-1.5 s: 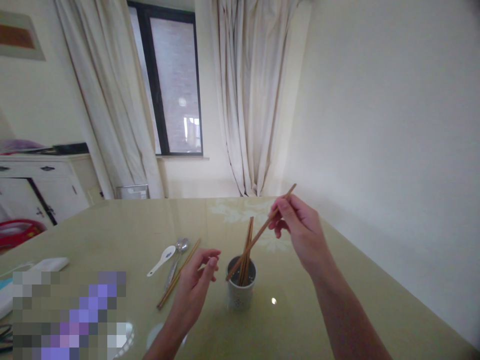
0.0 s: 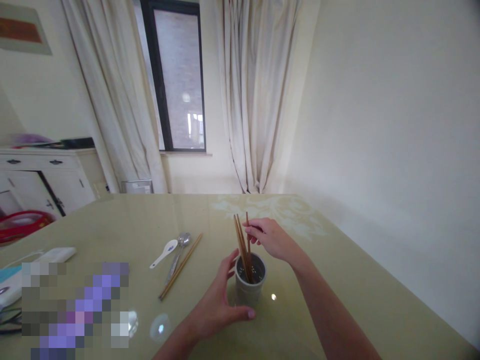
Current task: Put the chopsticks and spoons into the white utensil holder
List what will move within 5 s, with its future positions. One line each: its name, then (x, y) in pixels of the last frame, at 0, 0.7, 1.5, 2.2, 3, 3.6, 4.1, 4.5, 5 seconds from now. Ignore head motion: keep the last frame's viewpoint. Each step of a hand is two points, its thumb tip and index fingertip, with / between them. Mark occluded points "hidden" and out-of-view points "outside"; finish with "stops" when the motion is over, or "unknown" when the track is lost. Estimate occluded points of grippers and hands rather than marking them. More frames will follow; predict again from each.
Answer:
wooden chopstick: (182, 266) (182, 266) (182, 266) (192, 249) (259, 261) (312, 238) (266, 242) (259, 243) (260, 245)
wooden chopstick: (180, 267) (180, 267) (180, 267) (180, 267) (180, 267) (180, 267) (190, 247) (195, 245) (227, 222)
left hand: (255, 316)/(239, 249) (251, 295)/(234, 247) (250, 294)/(245, 259) (185, 256)/(186, 258) (241, 287)/(250, 274) (187, 250)/(189, 245) (182, 255)/(183, 258) (194, 245)/(194, 249) (226, 215)/(225, 216)
right hand: (245, 228)/(245, 239) (253, 221)/(251, 232) (253, 227)/(252, 236) (263, 216)/(267, 226) (257, 273)/(250, 276) (310, 231)/(302, 223) (262, 239)/(255, 233) (256, 242)/(254, 244) (257, 243)/(253, 244)

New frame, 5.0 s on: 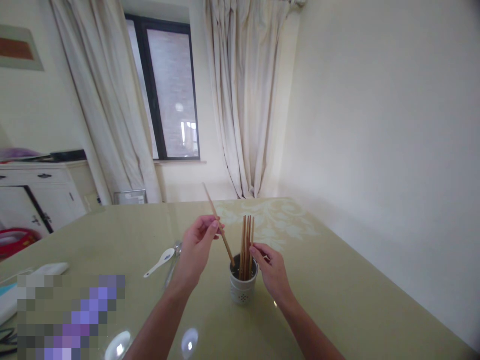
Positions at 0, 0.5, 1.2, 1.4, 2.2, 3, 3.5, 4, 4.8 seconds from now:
larger metal spoon: (175, 259) (175, 259) (175, 259) (175, 259) (175, 259) (177, 256) (185, 251) (250, 269) (252, 257)
smaller metal spoon: (171, 266) (171, 266) (171, 266) (171, 266) (171, 266) (171, 266) (171, 266) (171, 266) (179, 256)
wooden chopstick: (220, 226) (240, 244) (239, 248) (240, 248) hidden hidden hidden hidden hidden
left hand: (220, 221)/(219, 222) (239, 247)/(238, 249) (241, 251)/(239, 252) (199, 247)/(201, 250) (156, 266)/(155, 269) (174, 267)/(177, 270) (182, 258)/(183, 263) (243, 281)/(244, 284) (171, 269)/(172, 277)
right hand: (250, 246)/(247, 247) (250, 246)/(246, 249) (247, 249)/(246, 250) (248, 248)/(247, 249) (261, 244)/(254, 247) (263, 243)/(255, 246) (265, 244)/(258, 246) (259, 260)/(254, 261) (251, 252)/(252, 254)

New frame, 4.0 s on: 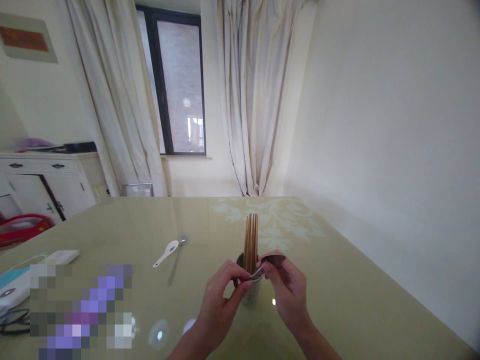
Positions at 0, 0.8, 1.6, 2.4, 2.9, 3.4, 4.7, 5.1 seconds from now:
white ceramic spoon: (167, 252) (167, 252) (167, 252) (167, 252) (167, 252) (167, 252) (283, 252) (250, 271)
larger metal spoon: (260, 269) (259, 255) stops
smaller metal spoon: (177, 259) (183, 250) (268, 269) (256, 249) (252, 254) (251, 248) stops
left hand: (249, 279)/(249, 283) (176, 262)/(177, 269) (248, 282)/(253, 283) (250, 290)/(239, 252) (252, 289)/(240, 251) (216, 252)/(214, 238) (244, 282)/(235, 254) (255, 286)/(238, 252)
right hand: (266, 259)/(260, 260) (257, 250)/(257, 252) (270, 264)/(264, 257) (255, 234)/(253, 237) (259, 235)/(255, 234) (271, 242)/(266, 241) (295, 246)/(295, 238) (254, 258)/(254, 257)

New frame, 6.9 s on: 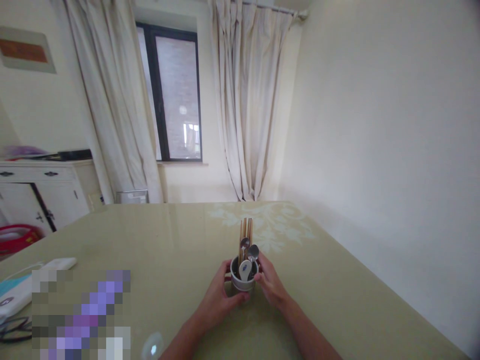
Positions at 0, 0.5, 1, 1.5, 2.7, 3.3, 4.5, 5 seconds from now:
white utensil holder: (244, 278) (245, 278) (246, 279) (245, 278) (256, 264) (275, 246) (275, 245) (251, 263)
left hand: (250, 295)/(242, 264) (251, 290)/(243, 266) (250, 292)/(244, 274) (249, 288)/(244, 280) (240, 285)/(231, 254) (240, 277)/(236, 281) (230, 291)/(245, 271) (228, 252)/(227, 247)
right hand: (257, 276)/(242, 252) (237, 293)/(242, 258) (239, 289)/(242, 261) (239, 288)/(242, 259) (250, 264)/(254, 246) (282, 241)/(293, 230) (267, 243)/(281, 233) (242, 266)/(251, 245)

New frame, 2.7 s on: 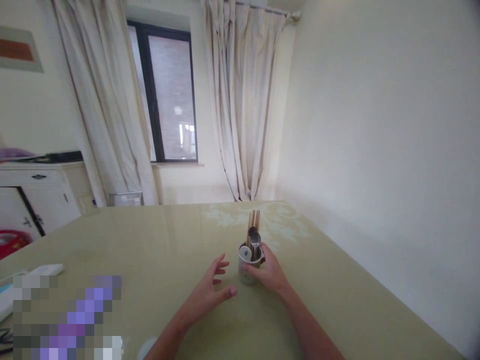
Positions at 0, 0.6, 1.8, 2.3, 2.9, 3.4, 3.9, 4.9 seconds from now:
white utensil holder: (251, 264) (269, 246) (270, 245) (246, 264) (229, 283) (229, 286) (229, 285) (232, 279)
bunch of wooden chopsticks: (253, 228) (253, 228) (253, 228) (253, 228) (224, 243) (194, 191) (191, 218) (185, 275)
left hand: (234, 286)/(226, 254) (235, 278)/(231, 282) (225, 292)/(241, 271) (222, 253)/(221, 248) (231, 219)/(232, 229) (177, 153)/(184, 164) unknown
right hand: (244, 265)/(249, 246) (277, 240)/(287, 229) (262, 243)/(276, 232) (237, 266)/(245, 245) (219, 303)/(225, 265) (219, 303)/(226, 264) (221, 302)/(226, 265) (222, 299)/(229, 255)

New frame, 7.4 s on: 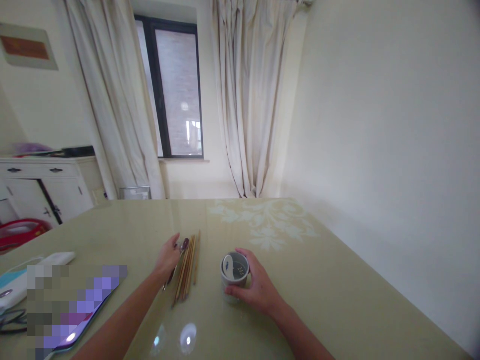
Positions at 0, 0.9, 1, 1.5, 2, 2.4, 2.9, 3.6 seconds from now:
white utensil holder: (235, 276) (235, 275) (235, 275) (236, 275) (238, 269) (240, 265) (240, 271) (237, 270)
white ceramic spoon: (229, 267) (210, 228) (187, 226) (168, 264) (157, 265) (164, 255) stops
left hand: (183, 243)/(181, 234) (201, 217)/(199, 219) (184, 217)/(181, 219) (171, 245)/(172, 248) (198, 267)/(184, 250) (192, 259)/(193, 245) (193, 264)/(192, 261) (235, 285)/(243, 280)
right hand: (226, 293)/(235, 251) (226, 290)/(236, 251) (226, 290)/(236, 250) (227, 289)/(236, 250) (231, 279)/(244, 242) (233, 274)/(248, 240) (232, 280)/(242, 249) (256, 262)/(247, 266)

